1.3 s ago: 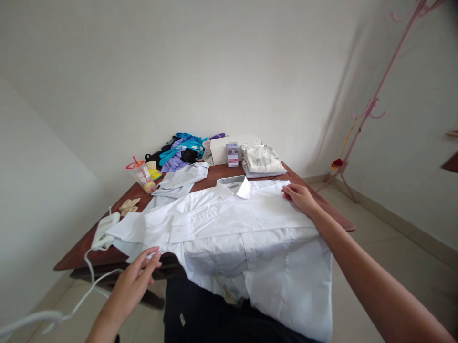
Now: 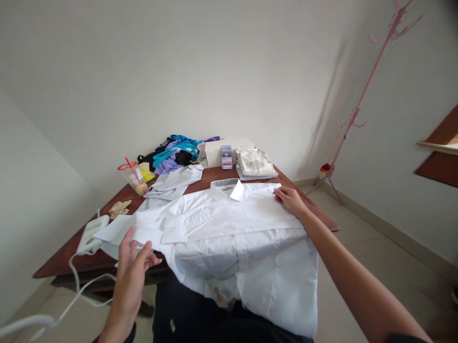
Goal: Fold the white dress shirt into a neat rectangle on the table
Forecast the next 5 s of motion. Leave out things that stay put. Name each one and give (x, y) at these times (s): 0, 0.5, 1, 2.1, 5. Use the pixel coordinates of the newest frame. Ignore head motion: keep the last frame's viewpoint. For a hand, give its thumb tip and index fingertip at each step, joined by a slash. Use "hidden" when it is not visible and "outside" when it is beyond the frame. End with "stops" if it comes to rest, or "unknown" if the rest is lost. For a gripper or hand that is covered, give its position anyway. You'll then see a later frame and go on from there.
left hand: (154, 240)/(134, 226) (178, 221)/(174, 210) (193, 241)/(188, 228) (127, 242)/(137, 228) (241, 237)/(260, 223)

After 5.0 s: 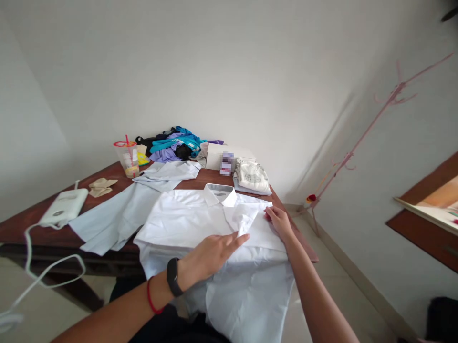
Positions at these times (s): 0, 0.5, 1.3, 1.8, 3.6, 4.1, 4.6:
white dress shirt: (222, 255) (225, 255) (211, 255) (215, 254) (221, 253) stops
left hand: (226, 247)/(249, 237) (230, 248)/(236, 240) (239, 297)/(256, 285) (196, 230)/(202, 222) (178, 240)/(190, 235) (182, 237)/(190, 224) unknown
right hand: (266, 207)/(265, 214) (257, 212)/(258, 215) (251, 192)/(248, 191) (281, 181)/(277, 178) (272, 224)/(270, 226) (276, 226)/(274, 225) (276, 225)/(275, 224)

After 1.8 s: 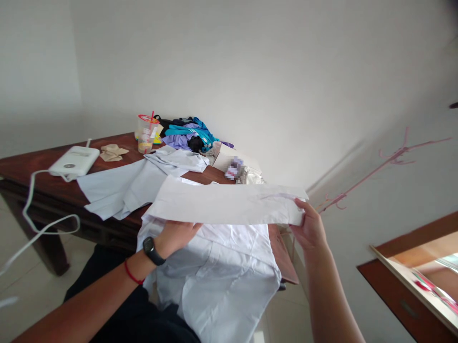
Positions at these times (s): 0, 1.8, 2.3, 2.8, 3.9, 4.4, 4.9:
left hand: (198, 221)/(204, 215) (178, 226)/(188, 225) (181, 224)/(191, 214) unknown
right hand: (293, 201)/(288, 196) (266, 236)/(263, 239) (269, 239)/(266, 238) (268, 239)/(267, 238) stops

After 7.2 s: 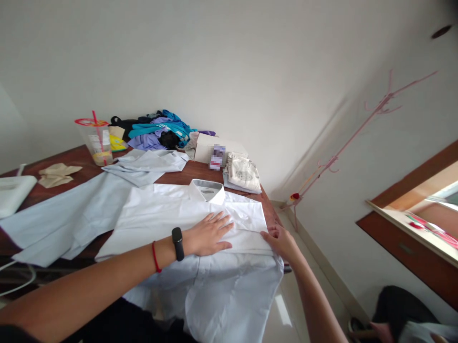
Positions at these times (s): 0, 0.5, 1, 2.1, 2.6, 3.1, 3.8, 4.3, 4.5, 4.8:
white dress shirt: (202, 261) (200, 261) (187, 260) (181, 260) (179, 257) (178, 255) (171, 224) (152, 222) (154, 221) (160, 230)
left hand: (233, 248)/(236, 226) (225, 204)/(232, 208) (220, 207)/(215, 210) unknown
right hand: (263, 232)/(268, 233) (248, 220)/(244, 214) (209, 225)/(204, 222) (171, 304)/(182, 297) (233, 231)/(238, 223) (227, 239)/(232, 220) (216, 192)/(216, 179) (196, 195)/(196, 191) (210, 233)/(212, 231) (224, 287)/(226, 272)

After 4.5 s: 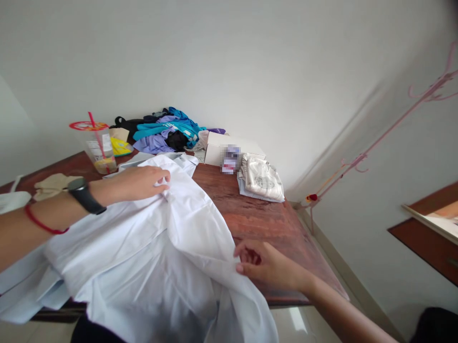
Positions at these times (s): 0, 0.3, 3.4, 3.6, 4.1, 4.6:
white dress shirt: (163, 250) (172, 262) (186, 254) (186, 256) (187, 250) (186, 249)
right hand: (235, 269)/(235, 262) outside/(258, 325) (326, 315)/(319, 302) (336, 305)/(330, 292) (340, 316)/(336, 311) (325, 307)/(314, 286)

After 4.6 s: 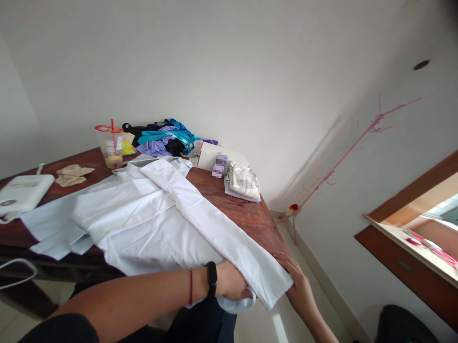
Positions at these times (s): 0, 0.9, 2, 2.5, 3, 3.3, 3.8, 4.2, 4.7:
white dress shirt: (177, 231) (179, 230) (181, 236) (179, 233) (179, 229) (182, 225) (183, 228) (189, 226) (184, 221)
left hand: (255, 300)/(270, 273) (242, 256)/(245, 257) (179, 182)/(177, 172) unknown
right hand: (280, 274)/(274, 260) (280, 263)/(271, 253) (268, 256)/(269, 255) (273, 260)/(280, 268) (278, 240)/(283, 249) (279, 227)/(282, 233) (262, 214)/(262, 208) (244, 242)/(242, 224) (251, 239)/(247, 230)

